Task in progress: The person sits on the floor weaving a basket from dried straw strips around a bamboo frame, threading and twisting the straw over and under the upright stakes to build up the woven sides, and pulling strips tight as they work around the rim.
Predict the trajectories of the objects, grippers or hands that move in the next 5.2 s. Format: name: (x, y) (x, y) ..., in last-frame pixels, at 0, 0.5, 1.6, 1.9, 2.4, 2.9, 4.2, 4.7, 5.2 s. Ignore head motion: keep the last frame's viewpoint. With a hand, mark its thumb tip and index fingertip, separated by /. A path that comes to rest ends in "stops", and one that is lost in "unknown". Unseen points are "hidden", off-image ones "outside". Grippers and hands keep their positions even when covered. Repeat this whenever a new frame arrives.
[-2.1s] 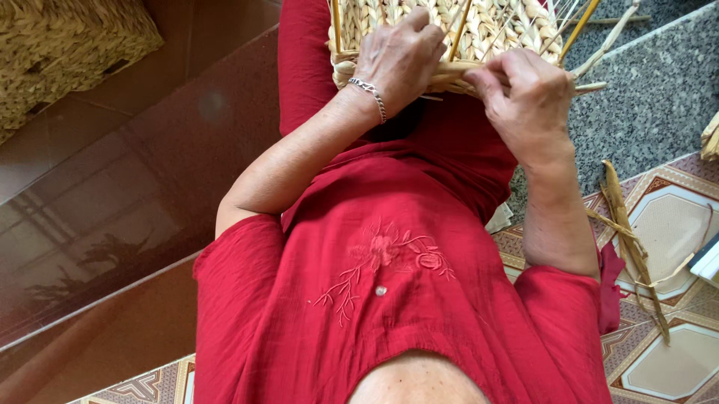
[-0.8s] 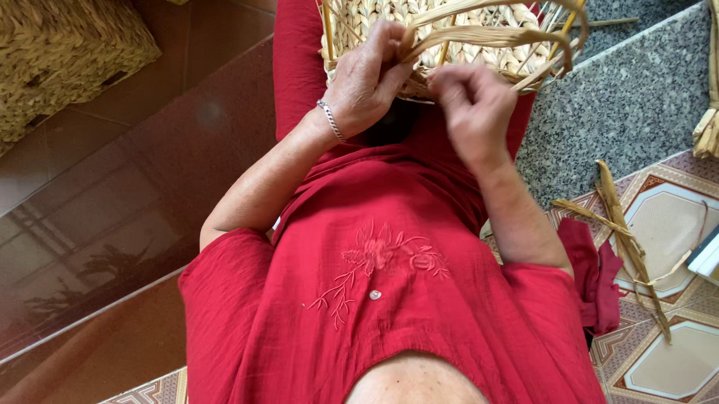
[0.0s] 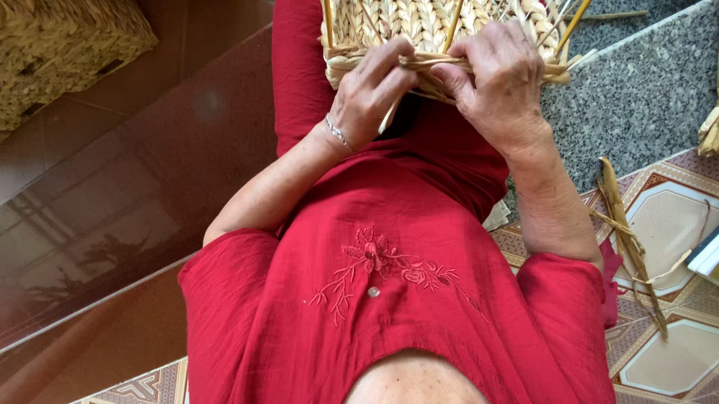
woven straw basket with bamboo frame: (440, 36) (442, 36) (451, 41) (452, 33) (450, 27) (447, 27) (425, 41) (428, 41) (437, 41)
bunch of straw weaving strands: (461, 63) (451, 80) (477, 89) (507, 56) (436, 11) (456, 4) (469, 83) (470, 95) (502, 87)
left hand: (411, 79)/(406, 76) (423, 41)/(409, 37) (423, 44)/(420, 18) (404, 61)/(397, 36) (430, 33)/(421, 1) (439, 38)/(437, 34) outside/(320, 19) outside/(311, 20) (426, 47)/(444, 33)
right hand: (438, 72)/(460, 58) (460, 84)/(475, 83) (506, 117)/(508, 98) (548, 55)/(558, 47) (485, 53)/(490, 40) (463, 13)/outside (533, 80)/(518, 102) (560, 113)/(541, 110) unknown

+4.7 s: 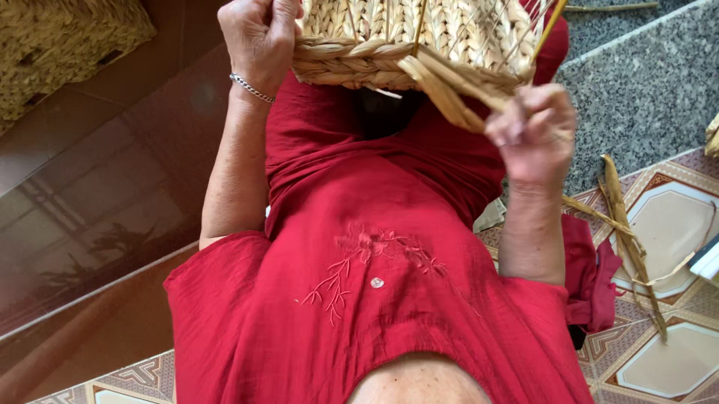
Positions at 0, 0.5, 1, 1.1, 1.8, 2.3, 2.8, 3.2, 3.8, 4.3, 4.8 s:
bunch of straw weaving strands: (461, 90) (490, 83) (472, 105) (466, 107) (518, 82) (467, 7) (465, 13) (477, 49) (466, 66) (527, 79) (503, 78)
left hand: outside/(297, 11) (412, 40)/(430, 25) (460, 31)/(449, 30) (464, 31)/(455, 28) (427, 59)/(465, 31) (451, 40)/(451, 33) (432, 44)/(430, 9) (448, 65)/(456, 44) (439, 56)/(441, 32) (453, 29)/outside (456, 34)/(456, 20)

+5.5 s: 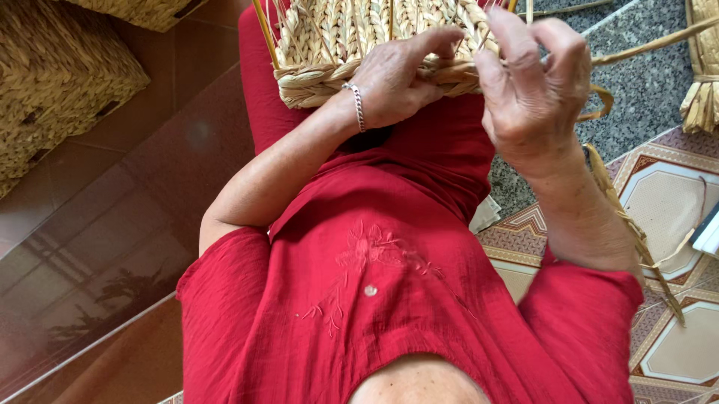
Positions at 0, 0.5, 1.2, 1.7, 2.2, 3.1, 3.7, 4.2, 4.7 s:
woven straw basket with bamboo frame: (391, 45) (386, 46) (387, 49) (395, 39) (402, 8) (387, 32) (387, 32) (387, 45) (381, 43)
bunch of straw weaving strands: (483, 70) (469, 79) (461, 79) (482, 92) (521, 59) (531, 82) (531, 82) (501, 74) (465, 68)
long dried straw strip: (571, 9) (571, 9) hidden hidden outside (579, 43) (574, 75) (541, 63) (584, 42)
left hand: (438, 90)/(455, 33) (445, 79)/(441, 68) (432, 65)/(428, 57) (432, 58)/(437, 41) (427, 58)/(432, 44) (494, 100)/(520, 77) (505, 157)/(512, 140) (431, 67)/(433, 53) (425, 95)/(427, 89)
right hand: (496, 59)/(490, 54) (483, 64)/(488, 58) (469, 77)/(496, 75) (507, 89)/(502, 99) outside (592, 135)/(591, 124) (607, 93)/(593, 89) (516, 67)/(523, 61) (448, 76)/(463, 69)

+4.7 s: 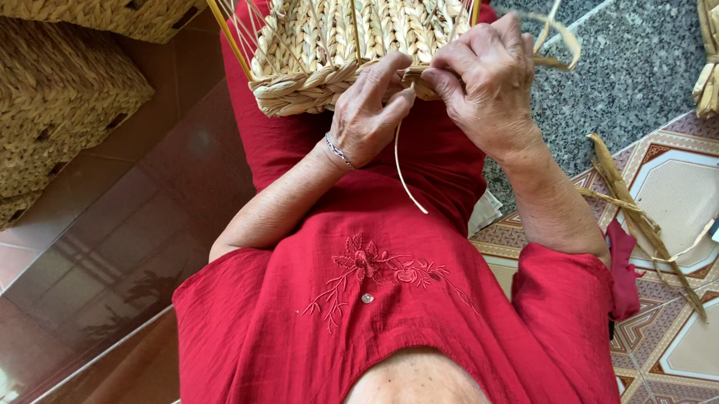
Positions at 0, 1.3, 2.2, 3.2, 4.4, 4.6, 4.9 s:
bunch of straw weaving strands: (433, 74) (473, 71) (491, 64) (477, 77) (492, 27) (466, 19) (467, 27)
long dried straw strip: (545, 45) (540, 45) (512, 53) (498, 62) hidden hidden hidden
left hand: (405, 99)/(406, 93) (417, 51)/(442, 23) (449, 66)/(448, 40) (434, 43)/(427, 29) (458, 61)/(451, 49) (451, 51)/(440, 16) (453, 37)/(431, 12)
right hand: (428, 77)/(443, 71) (478, 106)/(483, 92) (509, 45)/(508, 43) (493, 63)/(516, 48) (514, 39)/(515, 32) (512, 33)/(508, 24) (490, 42)/(488, 36)

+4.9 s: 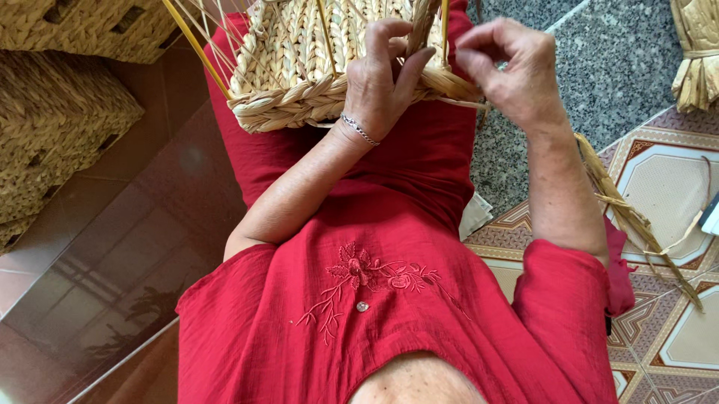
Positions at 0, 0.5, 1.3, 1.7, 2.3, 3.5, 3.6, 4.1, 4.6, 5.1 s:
bunch of straw weaving strands: (433, 45) (449, 63) (472, 59) (481, 57) (479, 67) (429, 87) (424, 84) (413, 82) (418, 88) (423, 81)
left hand: (426, 50)/(403, 29) (433, 56)/(435, 45) (455, 43)/(435, 51) (453, 43)/(436, 49) (455, 37)/(434, 47) (381, 97)/(404, 103) (378, 115)/(400, 115) (343, 98)/(377, 110) (379, 140)/(389, 137) (348, 105)/(375, 117)
right hand: (463, 53)/(460, 48) (452, 15)/(437, 4) (545, 24)/(517, 35) (561, 31)/(552, 27) (506, 56)/(490, 58) (457, 104)/(449, 83) (457, 99)/(461, 72) (466, 60)/(462, 57) (472, 35)/(469, 38) (464, 47)/(452, 49)

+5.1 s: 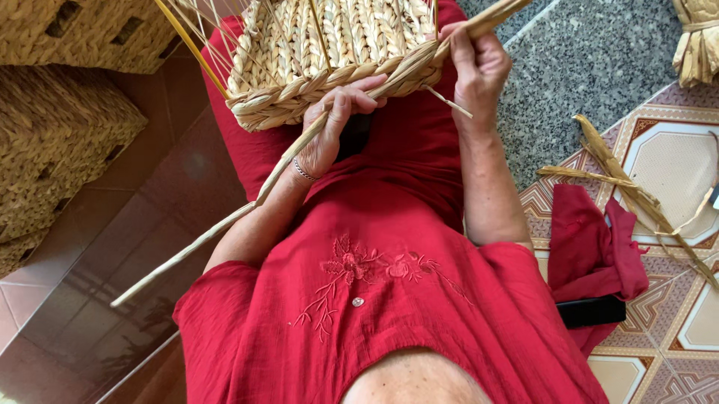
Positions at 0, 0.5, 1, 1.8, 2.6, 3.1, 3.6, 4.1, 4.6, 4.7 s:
bunch of straw weaving strands: (416, 67) (430, 74) (416, 89) (405, 87) (384, 97) (367, 101) (401, 33) (411, 32) (395, 64) (393, 69)
left hand: (343, 95)/(371, 106) (406, 153)/(426, 131) (416, 28)/outside (345, 54)/(367, 68) (234, 92)/(263, 102) (209, 113)/(236, 113) (317, 188)/(336, 184) (417, 20)/(403, 16) (407, 127)/(411, 109) (376, 101)/(390, 74)
right hand: (455, 31)/(443, 34) (437, 21)/(446, 5) (446, 24)/(426, 37) (430, 31)/(443, 17) (426, 82)/(426, 48) (430, 70)/(417, 47) (424, 53)/(425, 44) (433, 57)/(426, 42) (414, 43)/(407, 37) (413, 51)/(407, 48)

